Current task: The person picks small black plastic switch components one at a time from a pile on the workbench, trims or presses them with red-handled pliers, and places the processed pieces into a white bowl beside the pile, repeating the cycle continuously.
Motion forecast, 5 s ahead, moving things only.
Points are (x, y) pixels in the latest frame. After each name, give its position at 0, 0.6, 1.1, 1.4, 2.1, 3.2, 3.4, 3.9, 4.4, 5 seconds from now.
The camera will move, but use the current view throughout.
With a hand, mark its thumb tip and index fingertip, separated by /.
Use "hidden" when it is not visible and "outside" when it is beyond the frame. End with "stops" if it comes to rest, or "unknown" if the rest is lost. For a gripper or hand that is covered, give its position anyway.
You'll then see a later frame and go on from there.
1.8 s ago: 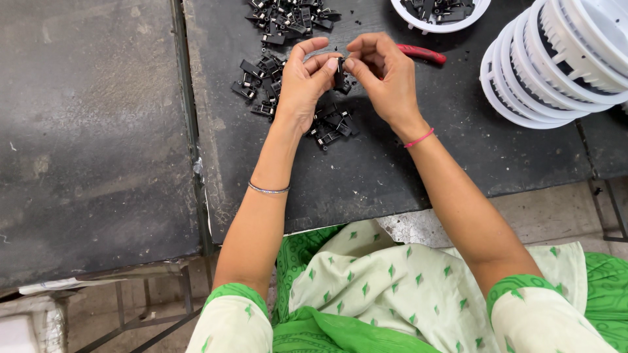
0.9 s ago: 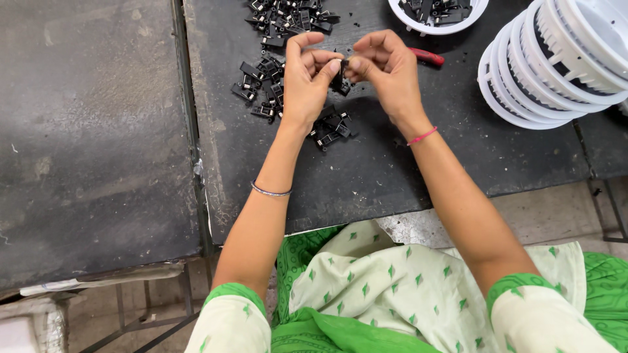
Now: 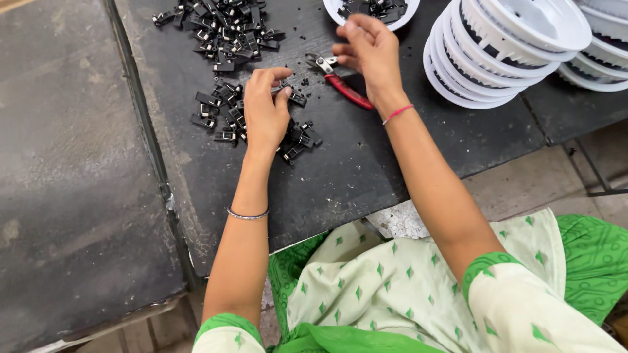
small black plastic switch: hidden hidden hidden hidden hidden (270, 63) (274, 70) (290, 72) stops
left hand: (288, 90)/(287, 74) (264, 76)/(270, 64) (240, 70)/(242, 56) (207, 84)/(199, 73) (259, 68)/(260, 57) (276, 66)/(268, 60) (269, 63)/(265, 53) (286, 67)/(276, 60) (283, 70)/(291, 54) (294, 71)/(288, 60)
right hand: (350, 21)/(346, 17) (302, 96)/(308, 85) (308, 91)/(314, 83) (315, 72)/(321, 63) (319, 67)/(321, 61) (314, 71)/(315, 66) (312, 73)/(313, 67) (298, 80)/(299, 74) (308, 78)/(303, 89) (313, 60)/(311, 81)

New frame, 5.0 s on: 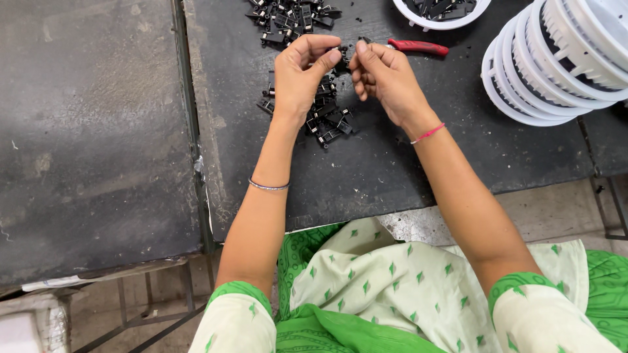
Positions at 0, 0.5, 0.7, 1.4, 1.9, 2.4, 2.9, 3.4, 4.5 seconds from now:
red-handled pliers: (404, 45) (404, 45) (404, 45) (404, 45) (382, 59) (391, 34) (358, 67) (356, 70) (366, 64)
small black plastic switch: (339, 56) (343, 67) (341, 65) (317, 64) (296, 60) (297, 61) (299, 60) stops
left hand: (340, 53)/(336, 41) (344, 56)/(342, 49) (340, 55)/(339, 48) (341, 59)/(340, 46) (314, 40)/(315, 35) (320, 45)/(320, 37) (324, 44)/(325, 37) (327, 47)/(329, 41) (330, 50)/(331, 43)
right hand: (363, 45)/(355, 67) (351, 57)/(355, 56) (351, 57)/(355, 55) (361, 48)/(355, 50) (367, 75)/(393, 33) (381, 35)/(391, 24) (337, 73)/(355, 40) (334, 76)/(349, 43) (348, 63)/(365, 45)

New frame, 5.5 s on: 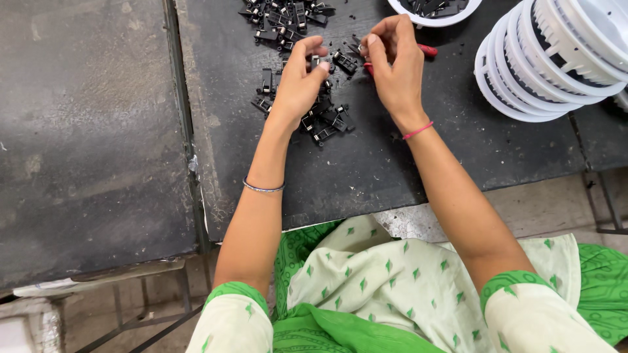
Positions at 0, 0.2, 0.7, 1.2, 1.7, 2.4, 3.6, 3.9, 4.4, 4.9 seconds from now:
small black plastic switch: (315, 63) (316, 56) (333, 66) (335, 67) (334, 70) (334, 65) hidden hidden hidden hidden
small black plastic switch: hidden hidden hidden hidden hidden hidden hidden (297, 59) (329, 34) (336, 51)
left hand: (326, 63)/(321, 35) (322, 61)/(320, 36) (331, 57)/(331, 44) (331, 57)/(333, 48) (332, 63)/(332, 52) (332, 59)/(328, 48) (259, 35)/(257, 29) (308, 61)/(297, 59) (323, 45)/(323, 38) (322, 42)/(330, 43)
right hand: (371, 35)/(376, 32) (365, 41)/(364, 36) (350, 52)/(347, 46) (345, 57)/(356, 42) (345, 62)/(361, 51) (345, 60)/(347, 56) (375, 35)/(372, 31) (366, 44)/(362, 40) (352, 55)/(348, 30) (348, 55)/(344, 41)

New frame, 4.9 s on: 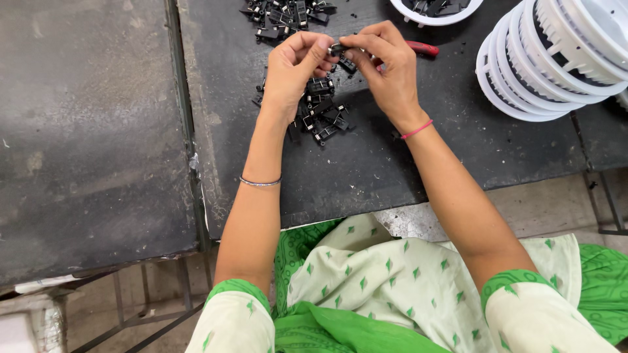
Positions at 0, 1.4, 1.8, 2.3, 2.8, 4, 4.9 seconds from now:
red-handled pliers: (418, 47) (418, 47) (418, 47) (418, 47) (418, 47) (418, 47) (372, 54)
small black plastic switch: (338, 49) (334, 50) (327, 49) (337, 53) (335, 56) (292, 42) (292, 56)
left hand: (324, 40)/(331, 42) (331, 49)/(338, 30) (324, 43)/(317, 39) (335, 55)/(334, 40) (330, 52)/(330, 42) (286, 26)/(287, 19) (315, 35)/(318, 31)
right hand: (349, 53)/(346, 39) (342, 59)/(343, 52) (348, 47)/(345, 50) (353, 46)/(345, 63) (345, 52)/(346, 57) (360, 40)/(358, 47) (363, 66)/(380, 34)

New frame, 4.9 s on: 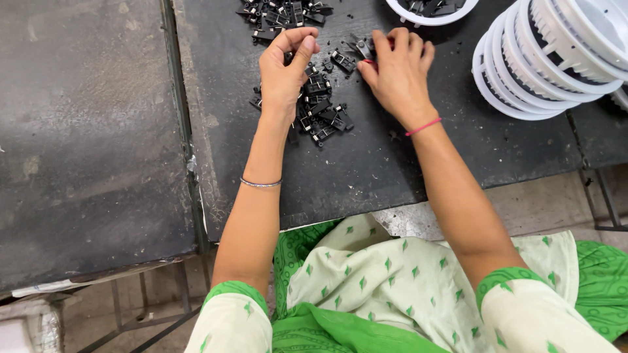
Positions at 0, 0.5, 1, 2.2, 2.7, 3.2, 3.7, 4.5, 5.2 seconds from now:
red-handled pliers: (369, 55) (369, 48) (346, 66) (361, 60) (411, 48) stops
small black plastic switch: (289, 57) (291, 58) (294, 58) (292, 60) (302, 67) (304, 57) (321, 61) (331, 67) (331, 67)
left hand: (312, 37)/(315, 32) (315, 40)/(316, 36) (318, 41)/(321, 36) (318, 43)/(321, 39) (327, 55)/(326, 43) (318, 52)/(316, 40) (319, 59)/(321, 41) (328, 62)/(331, 52) (328, 62)/(331, 52)
right hand: (360, 66)/(376, 34) (354, 46)/(367, 25) (329, 71)/(339, 37) (342, 60)/(358, 37) (342, 60)/(343, 43) (362, 45)/(362, 38) (351, 50)/(347, 45) (341, 60)/(355, 46) (341, 57)/(357, 47)

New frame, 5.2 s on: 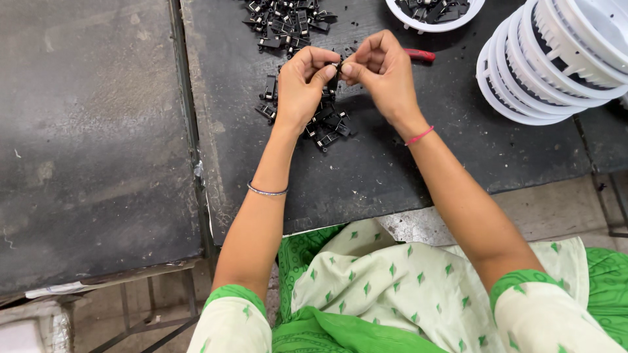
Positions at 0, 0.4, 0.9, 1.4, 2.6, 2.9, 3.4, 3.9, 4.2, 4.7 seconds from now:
small black plastic switch: (336, 74) (330, 66) (355, 36) hidden hidden hidden hidden hidden hidden hidden
left hand: (333, 69)/(335, 59) (325, 59)/(325, 49) (321, 56)/(309, 34) (275, 40)/(267, 29) (343, 70)/(325, 29) (337, 74)/(329, 31) (341, 65)/(338, 49) (332, 56)/(333, 47) (336, 63)/(334, 53) (334, 66)/(338, 57)
right hand: (345, 64)/(361, 53) (347, 65)/(347, 64) (364, 46)/(362, 52) (402, 22)/(400, 18) (353, 53)/(350, 49) (355, 53)/(352, 49) (352, 61)/(345, 66) (355, 53)/(348, 58) (355, 52)/(347, 70) (350, 62)/(347, 69)

